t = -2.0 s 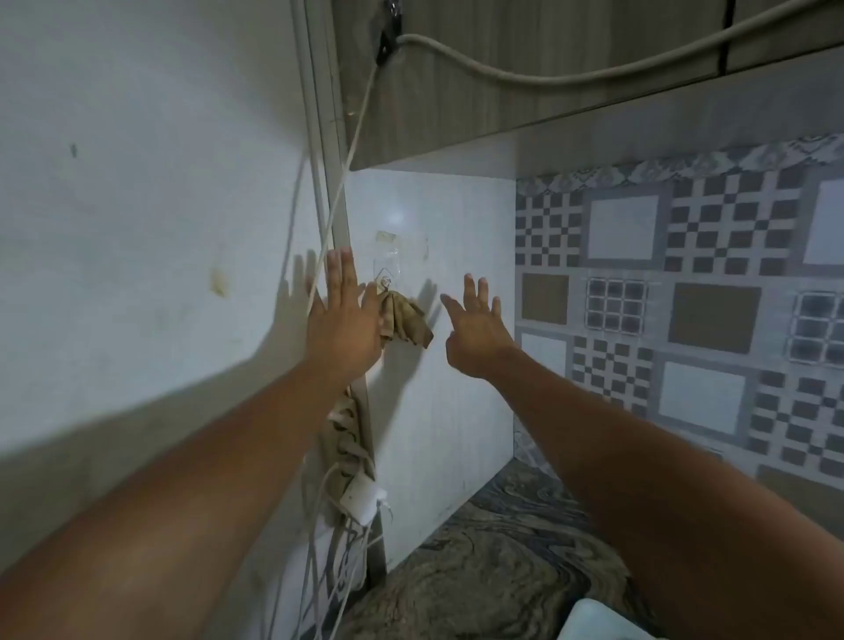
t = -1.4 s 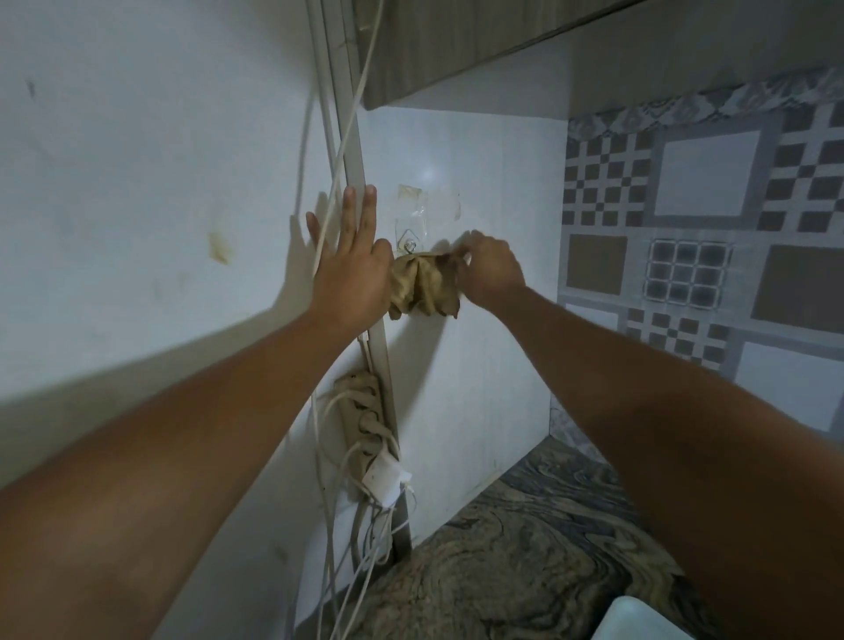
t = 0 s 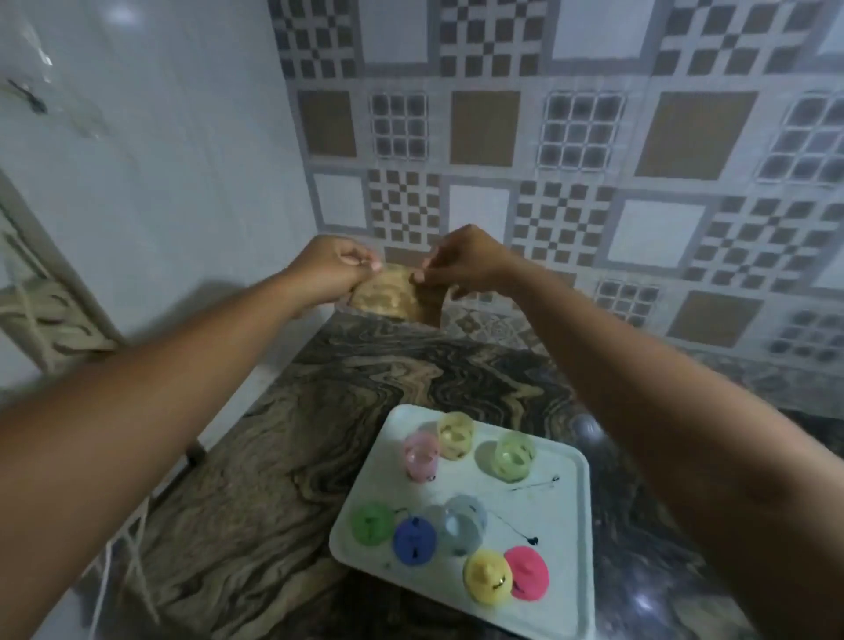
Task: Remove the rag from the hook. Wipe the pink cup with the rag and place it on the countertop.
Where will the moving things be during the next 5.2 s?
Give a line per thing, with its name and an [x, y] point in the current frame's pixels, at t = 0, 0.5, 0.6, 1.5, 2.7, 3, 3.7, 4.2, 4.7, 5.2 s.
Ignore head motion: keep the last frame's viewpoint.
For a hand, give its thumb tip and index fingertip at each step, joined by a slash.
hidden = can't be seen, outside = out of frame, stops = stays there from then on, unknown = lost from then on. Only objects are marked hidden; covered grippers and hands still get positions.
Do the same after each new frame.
tan rag: [396, 296] [428, 357] [427, 362] [488, 435] [472, 383] [458, 374] [480, 371] [481, 374] [472, 364] [474, 364]
translucent pink cup: [421, 455] [421, 455] [421, 455] [416, 456] [440, 381] [431, 378] [449, 365] [452, 375] [445, 370] [448, 364]
left hand: [384, 261]/[380, 261] [421, 335]/[414, 329] [424, 340]/[417, 333] [400, 459]/[406, 455] [433, 344]/[441, 346] [438, 345]/[441, 348] [443, 334]/[457, 322] [460, 342]/[468, 331] [460, 335]/[459, 337] [456, 322]/[458, 326]
right hand: [419, 279]/[428, 277] [431, 356]/[441, 355] [433, 369]/[448, 373] [496, 413]/[483, 432] [425, 410]/[484, 354] [415, 408]/[479, 354] [443, 394]/[497, 350] [434, 399]/[498, 355] [437, 391]/[490, 348] [436, 390]/[495, 344]

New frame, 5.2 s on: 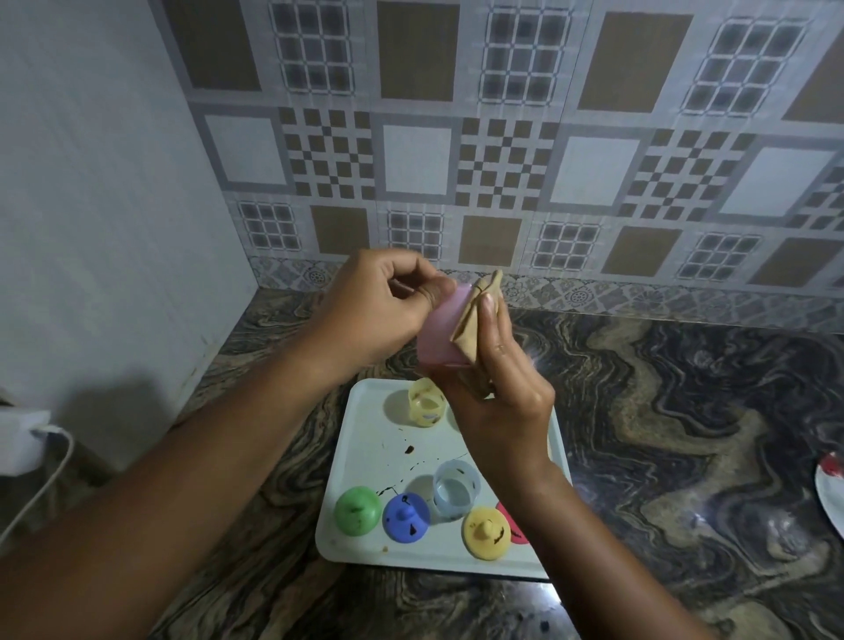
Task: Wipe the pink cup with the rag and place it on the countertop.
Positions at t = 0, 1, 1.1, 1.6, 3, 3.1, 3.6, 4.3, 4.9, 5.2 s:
tan rag: [471, 326] [492, 317] [519, 311] [526, 313] [503, 297] [498, 289] [519, 294] [488, 304] [433, 291] [416, 304]
translucent pink cup: [442, 330] [459, 319] [479, 302] [481, 303] [467, 292] [460, 280] [473, 284] [448, 304] [399, 311] [386, 332]
left hand: [450, 281]/[450, 286] [467, 268]/[473, 262] [453, 261]/[467, 248] [467, 258]/[475, 248] [463, 247]/[467, 250] [457, 240]/[465, 242] [452, 243]/[461, 254] [435, 273]/[444, 272] [390, 315]/[392, 317] [381, 336]/[382, 339]
right hand: [431, 361]/[492, 301] [446, 347]/[508, 295] [460, 340]/[530, 287] [463, 350]/[540, 287] [483, 325]/[523, 269] [478, 335]/[494, 287] [526, 325]/[546, 287] [498, 301]/[489, 279] [432, 308]/[433, 297] [415, 320]/[421, 306]

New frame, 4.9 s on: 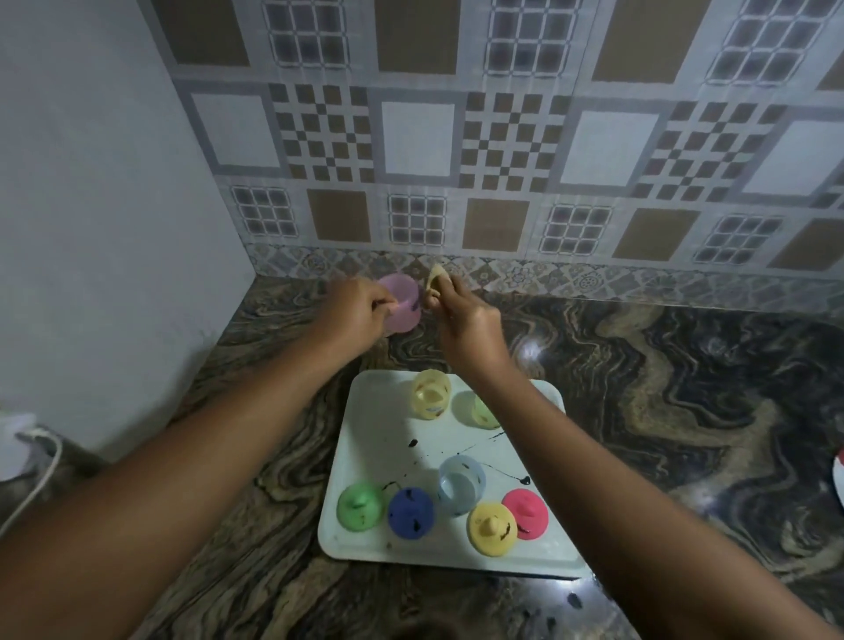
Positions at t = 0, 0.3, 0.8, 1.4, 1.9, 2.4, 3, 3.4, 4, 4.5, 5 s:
tan rag: [437, 281] [419, 294] [408, 305] [464, 306] [563, 446] [580, 481] [585, 479] [544, 425] [527, 415] [526, 406] [523, 403]
translucent pink cup: [401, 302] [388, 322] [382, 338] [381, 342] stops
bright pink lid: [525, 513] [525, 513] [525, 513] [525, 513] [525, 513] [542, 504] [547, 437] [513, 406] [493, 397] [490, 402] [486, 400]
left hand: [391, 306]/[393, 308] [383, 327]/[383, 330] [369, 351]/[365, 362] [438, 334]/[427, 308] [538, 489]/[541, 486] [533, 493]/[535, 492] [540, 447]/[533, 425] [518, 424]/[530, 414] [498, 413]/[514, 395] [495, 418]/[509, 399] [497, 414]/[507, 391]
right hand: [435, 299]/[436, 286] [418, 311]/[424, 295] [406, 316]/[412, 306] [473, 318]/[471, 302] [572, 453]/[561, 439] [590, 485]/[579, 469] [605, 452]/[596, 426] [537, 446]/[542, 411] [529, 421]/[523, 394] [527, 418]/[521, 391] [522, 418]/[516, 387]

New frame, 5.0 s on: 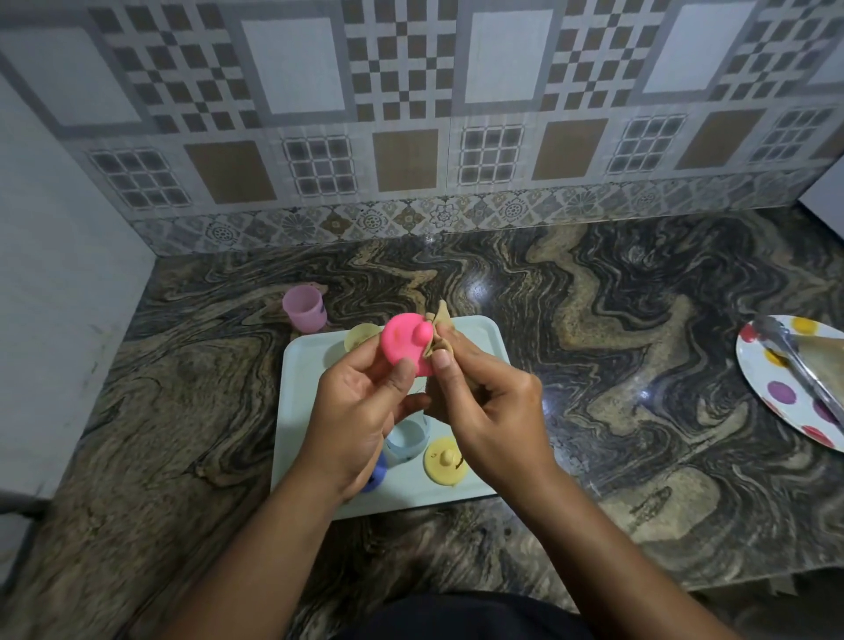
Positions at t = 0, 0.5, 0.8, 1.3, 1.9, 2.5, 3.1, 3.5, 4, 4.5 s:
bright pink lid: [407, 342] [406, 339] [415, 346] [415, 353] [412, 342] [402, 341] [409, 358] [396, 345] [410, 357] [409, 376]
left hand: [412, 353]/[423, 328] [404, 349]/[422, 330] [395, 344]/[421, 334] [411, 361]/[425, 337] [410, 359]/[393, 314] [386, 347]/[411, 335] [378, 346]/[396, 328] [379, 350]/[377, 323] [394, 360]/[397, 324] [395, 370]/[404, 341]
right hand: [437, 352]/[430, 323] [437, 344]/[427, 316] [446, 339]/[431, 326] [445, 332]/[427, 326] [445, 339]/[423, 329] [441, 353]/[437, 323] [442, 347]/[433, 324] [431, 356]/[424, 328] [442, 342]/[432, 320] [428, 350]/[420, 328]

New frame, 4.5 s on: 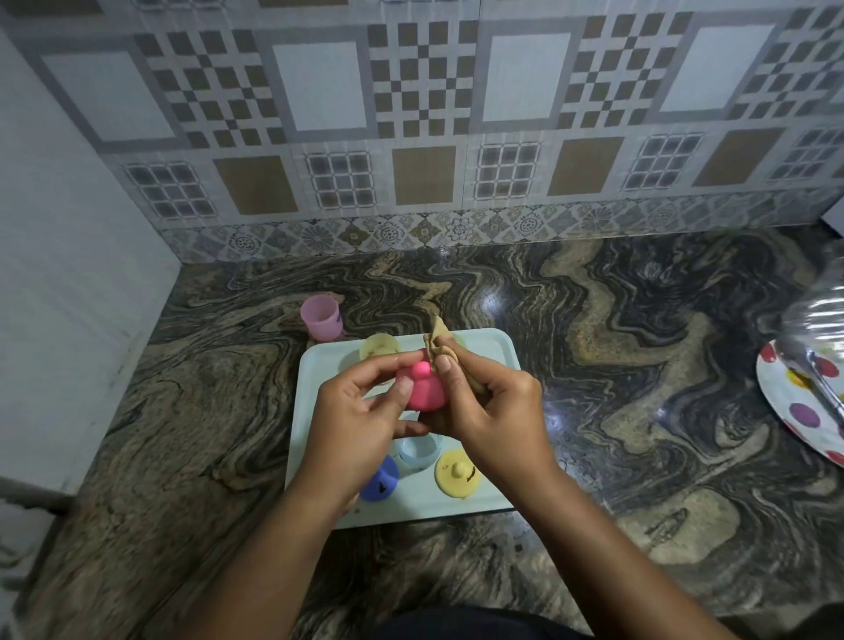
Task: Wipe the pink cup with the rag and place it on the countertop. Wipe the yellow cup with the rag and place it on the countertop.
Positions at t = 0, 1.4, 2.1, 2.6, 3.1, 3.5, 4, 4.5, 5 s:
tan rag: [439, 340] [346, 265] [348, 264] [374, 261] [402, 321] [430, 327] [427, 313] [449, 310] [464, 307]
bright pink lid: [423, 387] [310, 304] [324, 310] [318, 297] [318, 297] [318, 297] [318, 297] hidden hidden
translucent yellow cup: [378, 348] [378, 348] [378, 348] [378, 348] [379, 354] [374, 322] [381, 303] [399, 308] [409, 292]
left hand: [411, 380]/[420, 352] [311, 297]/[311, 291] [318, 304]/[316, 296] [342, 307]/[346, 297] [367, 372]/[372, 365] [359, 317]/[365, 312] [363, 270]/[369, 265] [386, 263]/[394, 263] [383, 253]/[399, 246]
right hand: [443, 361]/[436, 340] [339, 280]/[344, 272] [346, 276]/[345, 268] [380, 269]/[377, 260] [409, 320]/[403, 316] [444, 300]/[434, 311] [378, 360]/[406, 298] [387, 354]/[411, 344] [401, 345]/[421, 337]

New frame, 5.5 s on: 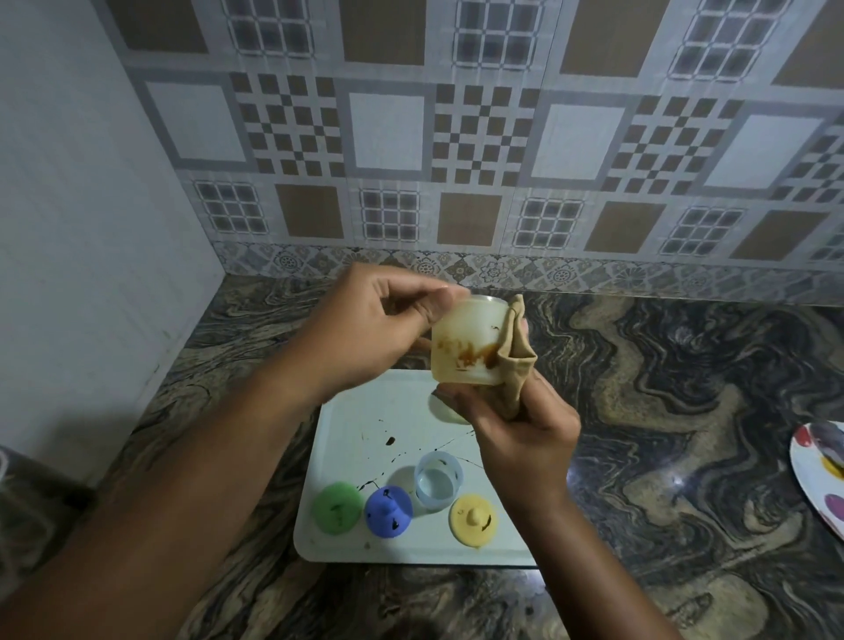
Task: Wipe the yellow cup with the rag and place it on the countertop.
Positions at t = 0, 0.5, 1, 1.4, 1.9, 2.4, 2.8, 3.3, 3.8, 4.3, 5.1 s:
tan rag: [514, 358] [507, 355] [514, 354] [532, 354] [531, 355] [527, 353] [518, 351] [527, 355] [526, 349] [526, 349] [515, 347]
translucent yellow cup: [468, 340] [464, 345] [470, 342] [483, 336] [484, 343] [482, 341] [476, 344] [486, 338] [485, 335] [482, 338] [474, 341]
left hand: [456, 295]/[470, 291] [452, 302]/[457, 306] [460, 302]/[460, 308] [460, 301]/[471, 301] [467, 299]/[476, 297] [469, 298]/[482, 296] [478, 299]/[485, 296] [482, 295]/[489, 288] [484, 288]/[492, 284] [483, 290]/[485, 293] [463, 299]/[468, 306]
right hand: [449, 385]/[478, 384] [452, 380]/[480, 373] [457, 377]/[492, 355] [459, 384]/[480, 375] [468, 381]/[484, 367] [468, 381]/[499, 350] [459, 380]/[501, 340] [460, 380]/[506, 338] [474, 365]/[541, 316] [478, 365]/[544, 316] [461, 374]/[515, 323]

